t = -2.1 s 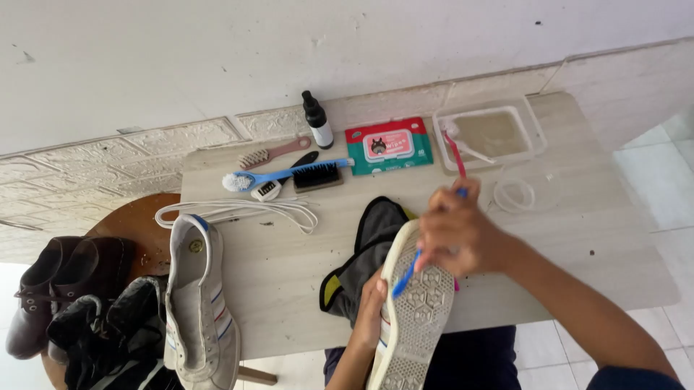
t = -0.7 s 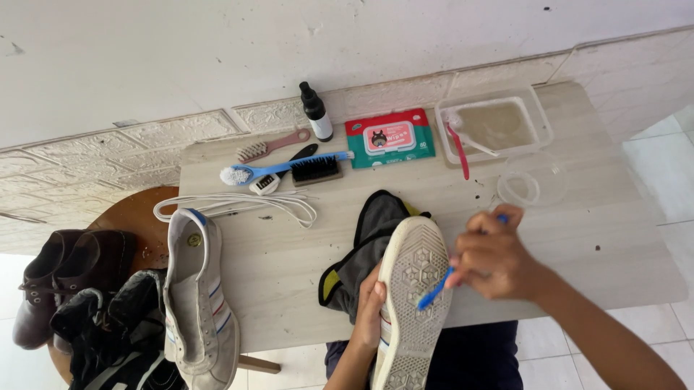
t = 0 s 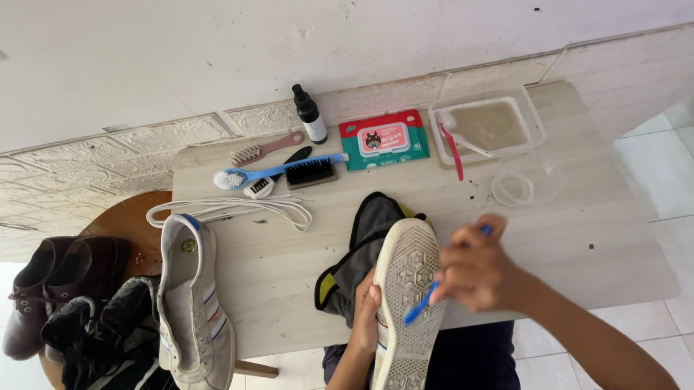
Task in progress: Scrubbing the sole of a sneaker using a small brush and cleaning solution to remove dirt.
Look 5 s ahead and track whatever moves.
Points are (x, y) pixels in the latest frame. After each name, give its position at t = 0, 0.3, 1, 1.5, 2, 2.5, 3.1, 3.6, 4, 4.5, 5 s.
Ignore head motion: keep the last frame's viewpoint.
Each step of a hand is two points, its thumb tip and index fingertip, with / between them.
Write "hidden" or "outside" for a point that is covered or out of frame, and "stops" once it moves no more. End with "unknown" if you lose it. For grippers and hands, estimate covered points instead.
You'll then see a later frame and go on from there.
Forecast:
white sneaker with cream patterned sole: (409, 320) (408, 320) (402, 317) (400, 318) (394, 318) (392, 321) (394, 316) (391, 312) (397, 308) stops
blue toothbrush: (444, 280) (436, 286) (450, 278) (465, 278) (447, 293) (443, 298) (450, 287) (505, 105) (518, 91) (450, 240) (449, 232)
left hand: (376, 284)/(399, 250) (378, 282)/(400, 250) (360, 290)/(379, 256) (355, 306)/(365, 267) (350, 309)/(359, 271) (345, 312)/(360, 276) (348, 299)/(367, 266) (359, 304)/(364, 262) (364, 294)/(378, 268) (368, 296)/(376, 271) (370, 299)/(382, 273)
right hand: (429, 292)/(455, 291) (420, 295)/(449, 289) (431, 287)/(454, 285) (442, 281)/(462, 287) (425, 297)/(443, 303) (421, 303)/(448, 309) (434, 287)/(434, 303) (520, 123)/(508, 114) (518, 98)/(512, 96) (434, 217)/(459, 243) (438, 208)/(460, 233)

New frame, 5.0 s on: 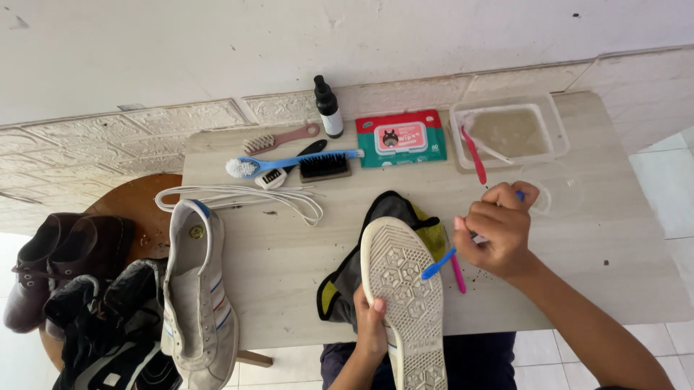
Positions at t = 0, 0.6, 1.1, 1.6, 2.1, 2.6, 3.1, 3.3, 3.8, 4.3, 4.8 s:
white sneaker with cream patterned sole: (409, 314) (406, 315) (404, 317) (406, 317) (406, 319) (401, 317) (403, 318) (405, 316) (405, 319) (408, 324) (416, 333)
blue toothbrush: (470, 239) (455, 272) (464, 252) (461, 242) (460, 235) (458, 245) (441, 254) (463, 258) (443, 251) (468, 267) (472, 275)
left hand: (381, 301)/(393, 274) (380, 302)/(394, 275) (377, 297)/(393, 277) (374, 304)/(379, 290) (373, 303)/(379, 287) (369, 312)/(366, 280) (376, 317)/(367, 287) (382, 309)/(382, 279) (382, 315)/(381, 282) (382, 314)/(389, 281) (394, 319)/(400, 285)
right hand: (460, 214)/(481, 241) (441, 254)/(465, 273) (453, 232)/(469, 251) (449, 218)/(472, 239) (448, 214)/(468, 233) (445, 243)/(456, 248) (426, 246)/(439, 266) (449, 250)/(462, 271) (433, 241)/(442, 263) (458, 258)/(464, 273) (461, 264)/(467, 283)

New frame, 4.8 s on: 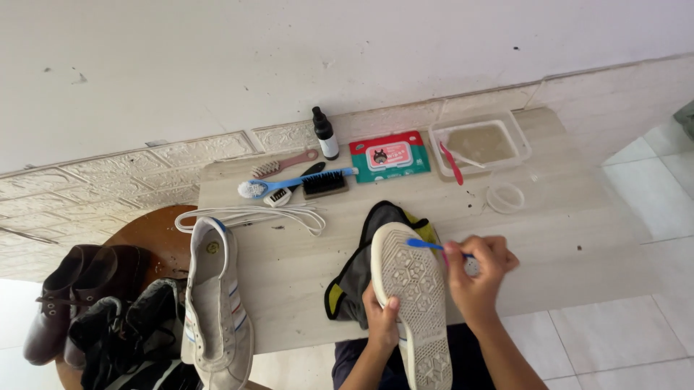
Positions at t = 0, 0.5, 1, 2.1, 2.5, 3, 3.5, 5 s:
white sneaker with cream patterned sole: (415, 312) (418, 317) (420, 321) (418, 326) (417, 324) (416, 324) (414, 322) (414, 296)
blue toothbrush: (457, 251) (453, 251) (473, 261) (466, 267) (463, 264) (465, 277) (478, 284) (427, 214)
left hand: (394, 298)/(398, 274) (396, 302)/(399, 274) (399, 310)/(403, 278) (397, 314)/(402, 279) (395, 310)/(401, 280) (395, 308)/(400, 275) (391, 307)/(394, 274) (389, 280)/(379, 245)
right hand: (447, 243)/(453, 259) (445, 244)/(452, 259) (463, 253)/(468, 268) (457, 258)/(460, 273) (454, 256)/(458, 272) (458, 268)/(462, 287) (468, 276)/(475, 294) (408, 227)/(426, 221)

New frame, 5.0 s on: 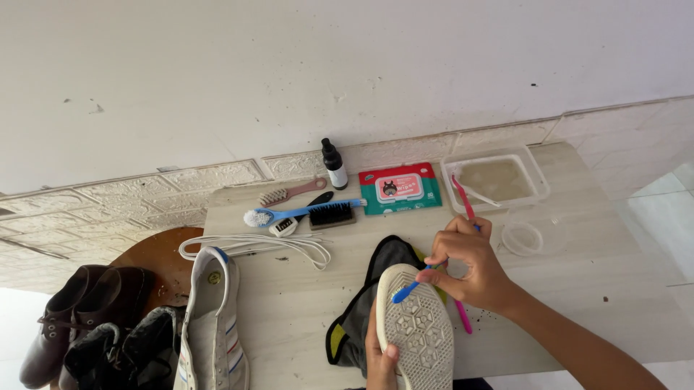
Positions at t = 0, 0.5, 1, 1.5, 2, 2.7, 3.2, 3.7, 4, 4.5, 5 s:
blue toothbrush: (436, 264) (423, 285) (442, 261) (446, 261) (428, 281) (429, 282) (442, 262) (453, 272) (452, 275) (433, 308) (485, 264)
left hand: (393, 335)/(385, 289) (399, 338)/(383, 294) (393, 344)/(381, 297) (395, 337)/(386, 293) (397, 338)/(386, 295) (398, 339)/(388, 296) (395, 349)/(384, 299) (396, 347)/(385, 297) (396, 347)/(382, 298) (395, 348)/(384, 298) (390, 349)/(383, 299)
right hand: (415, 278)/(435, 273) (399, 305)/(424, 294) (418, 272)/(444, 274) (423, 267)/(447, 272) (404, 290)/(426, 289) (406, 289)/(428, 290) (421, 263)/(444, 274) (431, 272)/(456, 285) (430, 274)/(452, 286) (410, 315)/(431, 315) (468, 259)/(481, 269)

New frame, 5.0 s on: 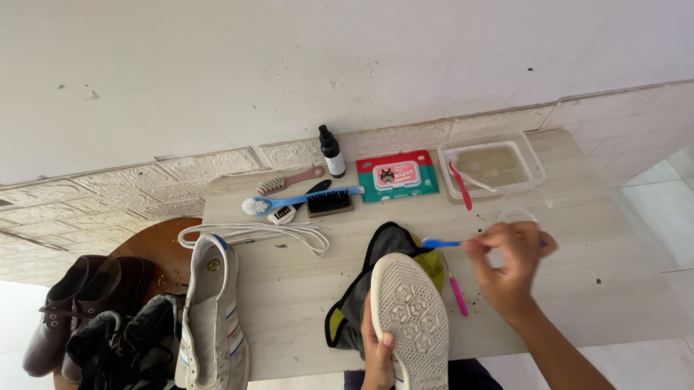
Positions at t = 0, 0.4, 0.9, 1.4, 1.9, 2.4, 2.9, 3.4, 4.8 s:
white sneaker with cream patterned sole: (414, 342) (400, 336) (391, 338) (375, 344) (314, 361) (365, 336) (383, 312) (377, 316) (385, 325)
blue toothbrush: (481, 244) (494, 258) (496, 267) stops
gray and yellow cloth: (380, 287) (380, 287) (380, 287) (391, 282) (389, 285) (427, 275) (401, 292) (402, 279) (391, 293)
left hand: (388, 328)/(382, 282) (363, 321)/(370, 298) (350, 322)/(375, 295) (319, 332)/(351, 304) (275, 359)/(295, 328) (306, 344)/(334, 289) (327, 327)/(363, 246) (277, 306)/(373, 225) (282, 307)/(375, 233)
right hand: (465, 240)/(478, 250) (506, 270)/(503, 259) (447, 280)/(455, 273) (419, 282)/(412, 262) (379, 334)/(374, 322) (445, 283)/(452, 237) (393, 319)/(377, 276) (390, 300)/(407, 258) (333, 321)/(356, 274)

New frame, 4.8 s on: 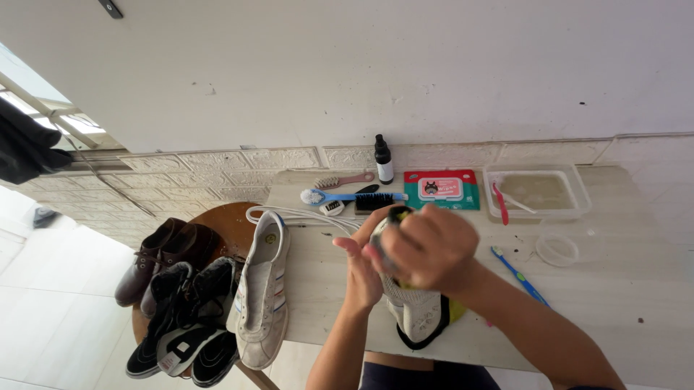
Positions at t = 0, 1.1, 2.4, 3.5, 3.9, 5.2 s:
white sneaker with cream patterned sole: (408, 277) (386, 265) (376, 249) (414, 248) stops
blue toothbrush: (525, 283) (525, 283) (525, 283) (525, 283) (527, 278) (590, 196)
gray and yellow cloth: (418, 265) (404, 270) (435, 267) (451, 257) stops
left hand: (332, 242)/(411, 209) (312, 223)/(382, 205) (334, 228)/(359, 209) (374, 203)/(407, 205) (377, 208)/(407, 207) (378, 212)/(407, 208)
right hand: (368, 260)/(391, 233) (359, 248)/(386, 251) (404, 305)/(423, 305) (526, 191)/(529, 205) (552, 309)/(535, 293) (597, 194)/(576, 197)

